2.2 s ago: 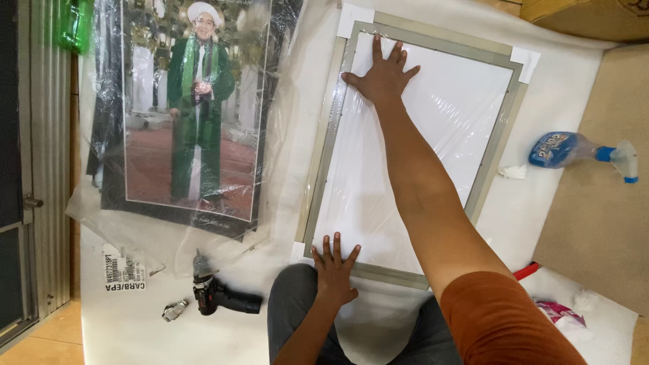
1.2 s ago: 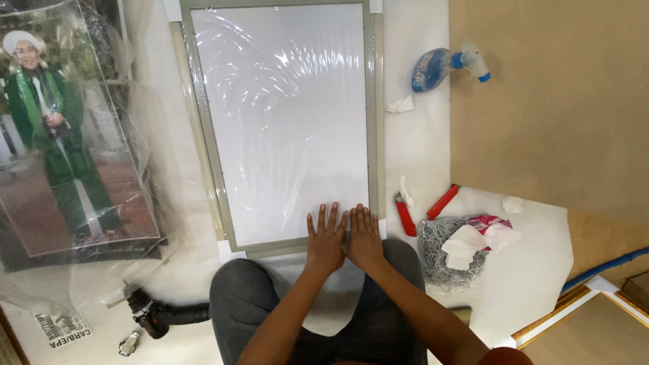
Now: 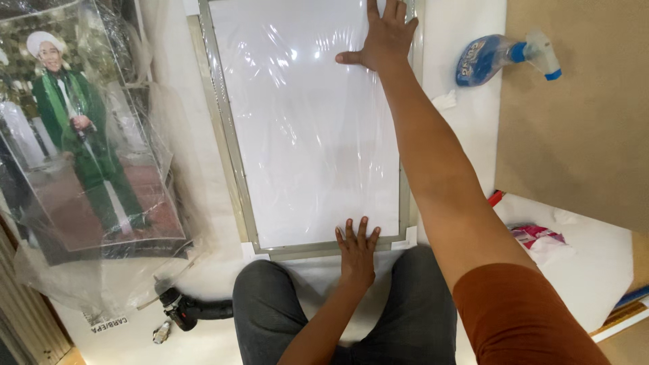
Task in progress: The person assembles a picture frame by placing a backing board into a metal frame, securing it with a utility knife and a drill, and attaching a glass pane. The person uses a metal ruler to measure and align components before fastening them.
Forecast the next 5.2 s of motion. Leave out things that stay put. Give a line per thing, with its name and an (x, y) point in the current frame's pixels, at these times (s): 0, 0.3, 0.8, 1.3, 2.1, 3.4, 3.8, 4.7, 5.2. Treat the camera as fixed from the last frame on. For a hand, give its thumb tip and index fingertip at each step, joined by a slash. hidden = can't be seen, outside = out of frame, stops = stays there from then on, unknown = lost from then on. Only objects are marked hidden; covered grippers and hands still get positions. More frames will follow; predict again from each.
brown backing board: (583, 112) (583, 112) (583, 112) (583, 112) (619, 57) (439, 112) (284, 114) (335, 136) (365, 114)
left hand: (368, 263)/(376, 227) (369, 264)/(377, 226) (369, 270)/(371, 233) (319, 265)/(304, 225) (322, 240)/(315, 213) outside/(476, 323) (283, 363)/(282, 321) (203, 230)/(165, 191) (338, 268)/(329, 231)
right hand: (339, 64)/outside (337, 64)/outside (343, 134)/(362, 97) (358, 245)/(379, 217) outside outside outside (490, 216)/(488, 199) (459, 112)/(456, 105)

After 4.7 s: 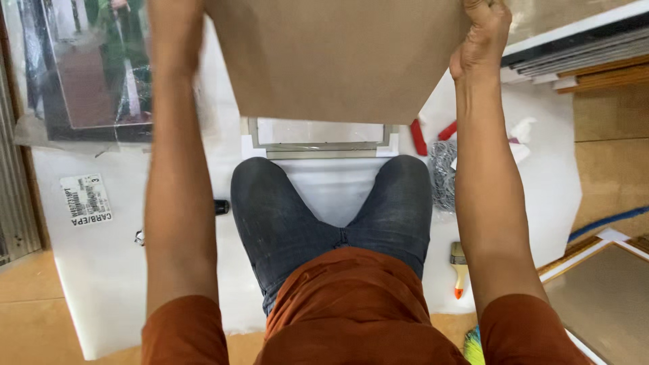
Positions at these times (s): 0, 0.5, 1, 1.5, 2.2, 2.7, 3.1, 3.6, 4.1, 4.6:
brown backing board: (335, 25) (358, 45) (331, 63) (321, 66) (329, 65) (329, 67) (329, 60) (329, 56) (329, 52) (330, 47)
left hand: outside (327, 169)/(321, 134) (330, 174)/(322, 136) (319, 128)/(298, 101) (280, 72)/(251, 32) (281, 79)/(254, 39) (283, 78)/(257, 42) (281, 75)/(256, 46) (284, 74)/(260, 55) (287, 82)/(263, 71)
right hand: outside outside (397, 11)/(399, 14) (379, 10)/(388, 19) (375, 24)/(392, 31) (371, 57)/(403, 29) (371, 59)/(402, 30) (374, 62)/(404, 39) (390, 75)/(401, 62) (394, 77)/(399, 72)

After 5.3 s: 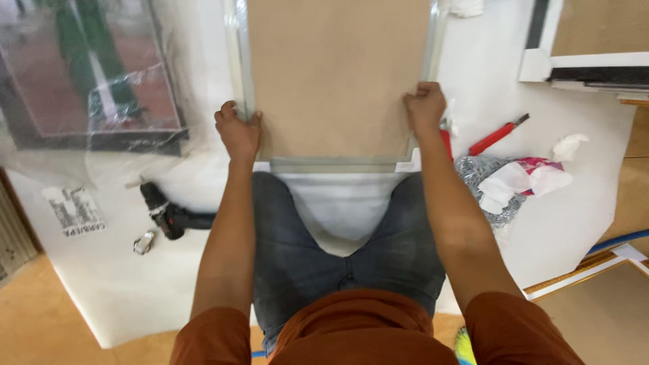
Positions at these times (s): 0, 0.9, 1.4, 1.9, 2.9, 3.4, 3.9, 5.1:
brown backing board: (338, 56) (330, 30) stops
left hand: (259, 116)/(233, 103) (267, 136)/(240, 128) (246, 87)/(226, 83) (257, 71)/(237, 60) (256, 71)/(227, 56) (240, 9)/outside outside outside
right hand: (405, 94)/(420, 87) (279, 79)/(247, 58) (264, 58)/(257, 57) (260, 59)/(257, 57) (274, 54)/(248, 36) outside unknown

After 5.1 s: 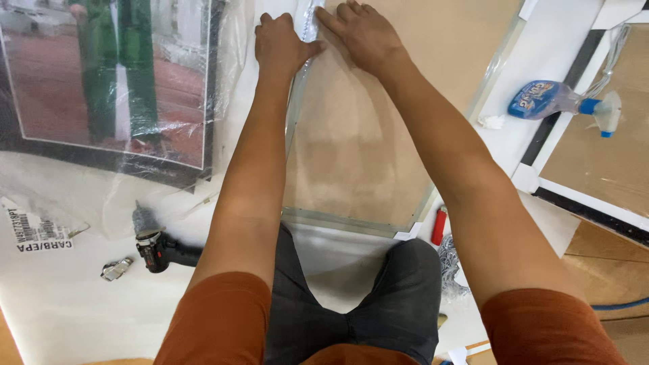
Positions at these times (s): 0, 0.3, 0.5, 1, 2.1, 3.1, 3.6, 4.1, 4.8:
left hand: (320, 47)/(290, 30) (319, 50)/(286, 29) (316, 48)/(282, 25) (446, 173)/(432, 117) (452, 176)/(432, 122) (443, 175)/(428, 122) (390, 231)/(418, 194) (399, 207)/(402, 183) (428, 137)/(434, 91)
right hand: (351, 46)/(322, 8) (414, 109)/(438, 93) (425, 171)/(449, 161) (445, 185)/(450, 175) (436, 165)/(442, 167) (437, 172)/(435, 178) (402, 219)/(406, 218) (413, 216)/(413, 215) (431, 159)/(453, 142)

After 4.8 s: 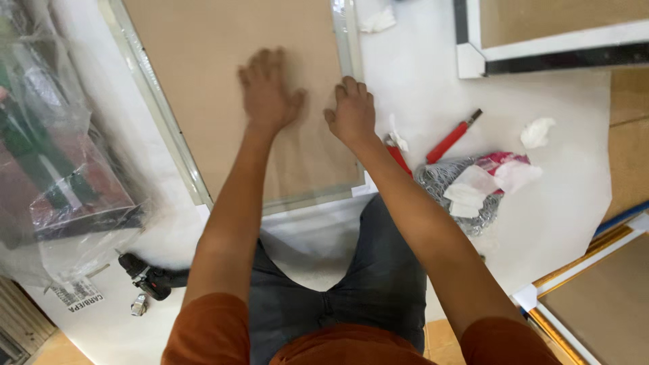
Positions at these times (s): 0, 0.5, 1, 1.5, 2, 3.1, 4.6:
left hand: (305, 94)/(278, 49) (268, 85)/(228, 45) (270, 88)/(236, 51) (270, 90)/(239, 55) (266, 91)/(229, 51) (286, 166)/(248, 110) (246, 192)/(227, 178)
right hand: (327, 112)/(338, 84) (263, 46)/(266, 1) outside outside (279, 83)/(269, 39) (297, 176)/(325, 128) (356, 168)/(366, 143)

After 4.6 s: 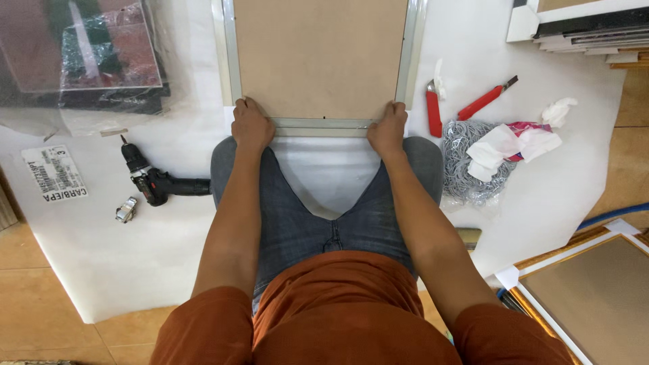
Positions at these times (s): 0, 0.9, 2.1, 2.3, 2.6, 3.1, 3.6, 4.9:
left hand: (265, 121)/(248, 102) (272, 118)/(257, 107) (261, 47)/(232, 11) (260, 45)/(235, 10) (264, 38)/(238, 10) outside outside outside
right hand: (377, 123)/(392, 101) (376, 120)/(386, 109) (403, 54)/(410, 34) (400, 55)/(408, 33) (389, 56)/(405, 31) (399, 0)/outside outside outside

